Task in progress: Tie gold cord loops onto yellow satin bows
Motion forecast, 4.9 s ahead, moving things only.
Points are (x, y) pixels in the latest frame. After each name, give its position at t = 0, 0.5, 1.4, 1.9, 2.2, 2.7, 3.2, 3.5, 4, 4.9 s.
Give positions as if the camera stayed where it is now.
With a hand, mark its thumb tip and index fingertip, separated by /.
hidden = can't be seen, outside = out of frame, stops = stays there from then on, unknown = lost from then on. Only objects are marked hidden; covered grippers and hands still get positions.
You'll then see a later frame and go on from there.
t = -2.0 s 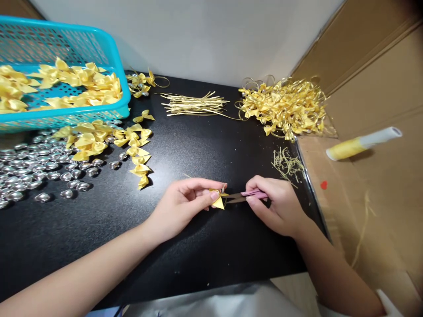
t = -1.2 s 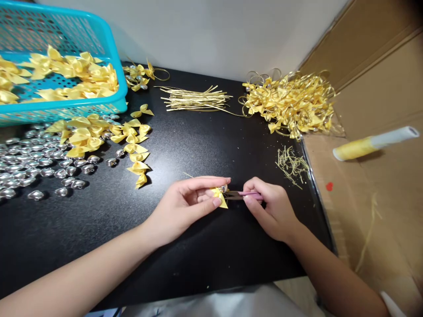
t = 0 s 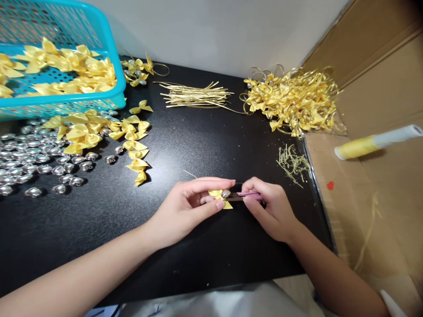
pink thread snips: (247, 195) (246, 197) (249, 202) (244, 197) (262, 193) (320, 174) (353, 175) (333, 174) (349, 183) (349, 183)
yellow satin bow: (221, 198) (219, 199) (217, 207) (217, 205) (218, 204) (225, 210) (222, 202) (223, 210) (217, 224) (225, 207)
gold twist tie: hidden hidden (224, 252) (220, 250) (221, 250) (257, 236) (254, 199) (252, 201) (247, 248) (233, 233)
small silver bell: (225, 193) (226, 193) (222, 198) (220, 193) (220, 191) hidden hidden hidden (350, 167) (350, 167)
left hand: (227, 205)/(234, 188) (221, 201)/(232, 184) (222, 206)/(234, 204) (223, 203)/(229, 198) (225, 201)/(232, 194) (230, 207)/(240, 190) (227, 207)/(230, 178) (225, 215)/(234, 181) (227, 224)/(233, 170) (217, 209)/(223, 215)
right hand: (243, 197)/(245, 201) (242, 196)/(247, 204) (240, 200)/(247, 208) (242, 198)/(246, 205) (244, 202)/(247, 195) (290, 172)/(288, 167) (343, 174)/(344, 170) (340, 174)/(337, 174) (220, 213)/(217, 217) (232, 200)/(227, 204)

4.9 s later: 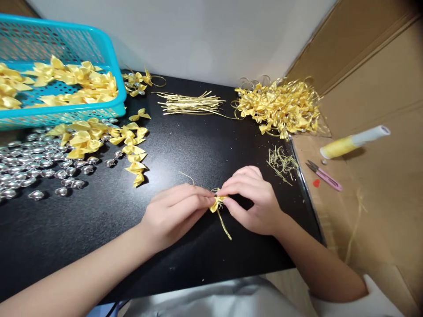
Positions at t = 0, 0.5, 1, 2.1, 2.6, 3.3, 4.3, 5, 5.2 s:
gold twist tie: (223, 225) (203, 182) (218, 163) stops
right hand: (223, 196)/(219, 200) (223, 196)/(227, 202) (224, 196)/(217, 188) (224, 198)/(221, 191) (226, 194)/(225, 200) (222, 198)/(220, 201) (226, 191)/(224, 198) (224, 194)/(224, 200) (232, 186)/(231, 192)

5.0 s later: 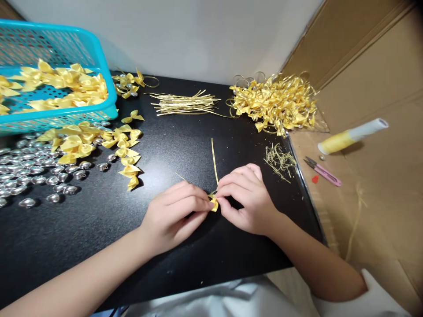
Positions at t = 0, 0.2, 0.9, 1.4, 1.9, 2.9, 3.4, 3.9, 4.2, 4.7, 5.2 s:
yellow satin bow: (213, 203) (216, 201) (200, 187) (210, 192) (211, 187) (214, 193) (213, 195) (214, 196) (215, 197) (214, 196) (211, 197)
thin gold cord: hidden (216, 191) (209, 197) (215, 200) (217, 199) hidden hidden hidden hidden hidden hidden
left hand: (208, 207)/(213, 212) (207, 207)/(211, 214) (197, 185)/(197, 180) (209, 193)/(203, 193) (206, 191)/(200, 191) (205, 198)/(205, 200) (195, 198)/(199, 203) (209, 200)/(202, 187) (206, 203)/(205, 198) (205, 203)/(209, 203) (204, 206)/(208, 214)
right hand: (220, 195)/(220, 201) (228, 186)/(227, 193) (271, 147)/(272, 152) (218, 190)/(219, 198) (265, 161)/(257, 170) (215, 193)/(214, 189) (227, 187)/(225, 199) (220, 198)/(214, 187) (217, 193)/(218, 200) (215, 200)/(216, 193) (215, 194)/(219, 200)

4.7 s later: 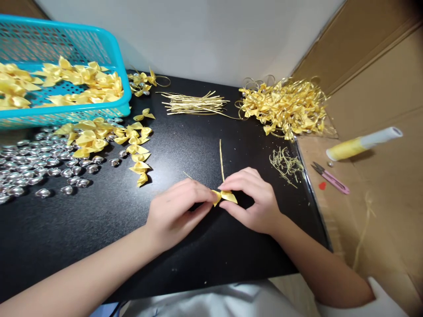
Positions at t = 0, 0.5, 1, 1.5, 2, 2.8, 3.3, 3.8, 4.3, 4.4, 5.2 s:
left hand: (212, 203)/(218, 203) (211, 205)/(216, 214) (212, 206)/(217, 214) (210, 196)/(208, 200) (213, 200)/(213, 208) (216, 190)/(205, 185) (216, 192)/(207, 187) (221, 198)/(211, 191) (220, 198)/(210, 194) (219, 198)/(210, 193) (217, 214)/(219, 207)
right hand: (222, 200)/(224, 194) (222, 195)/(226, 200) (221, 192)/(226, 200) (227, 188)/(231, 192) (221, 195)/(225, 200) (269, 163)/(267, 173) (239, 184)/(237, 182) (226, 195)/(227, 203) (230, 193)/(230, 202) (238, 187)/(237, 196) (223, 198)/(220, 192)

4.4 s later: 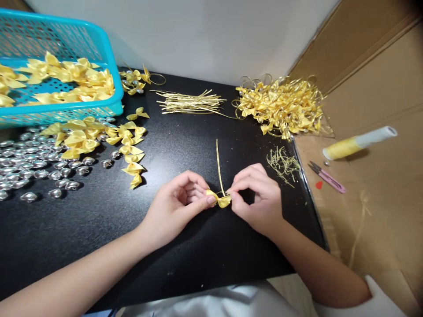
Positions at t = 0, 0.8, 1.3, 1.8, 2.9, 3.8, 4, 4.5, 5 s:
yellow satin bow: (219, 199) (220, 201) (176, 163) (183, 161) (209, 188) (204, 190) (202, 193) (199, 189) (195, 184)
thin gold cord: hidden hidden (201, 200) (200, 201) (216, 194) (209, 196) (211, 193) (215, 193) (216, 183)
left hand: (215, 199)/(206, 194) (213, 217)/(215, 209) (176, 165)/(172, 158) (183, 164)/(188, 158) (208, 195)/(217, 193) (208, 198)/(209, 201) (208, 198)/(209, 201) (206, 193)/(207, 198) (203, 187)/(202, 192)
right hand: (235, 188)/(234, 197) (220, 200)/(217, 193) (228, 183)/(227, 182) (222, 195)/(222, 191) (224, 195)/(227, 201) (223, 195)/(224, 188) (210, 211)/(211, 187) (222, 195)/(222, 201) (224, 197)/(228, 174)

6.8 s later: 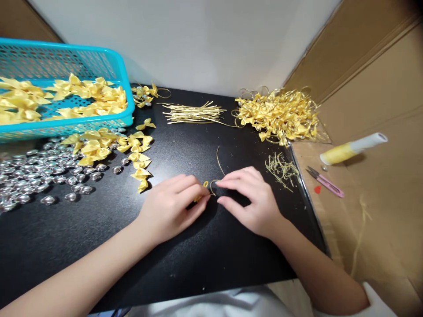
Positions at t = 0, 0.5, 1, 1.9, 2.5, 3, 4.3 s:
yellow satin bow: (201, 192) (198, 189) (186, 159) (178, 155) stops
thin gold cord: (213, 186) (211, 192) (216, 172) (227, 194) (226, 190) (228, 188) (227, 182)
left hand: (205, 195)/(204, 198) (202, 192)/(202, 196) (190, 166)/(184, 169) (229, 196)/(219, 211) (219, 192)/(221, 199) (220, 193)/(220, 200) (213, 189)/(209, 204)
right hand: (222, 195)/(220, 187) (215, 200)/(217, 205) (236, 187)/(237, 194) (229, 196)/(227, 200) (234, 191)/(231, 194) (237, 187)/(231, 189) (249, 176)/(242, 183)

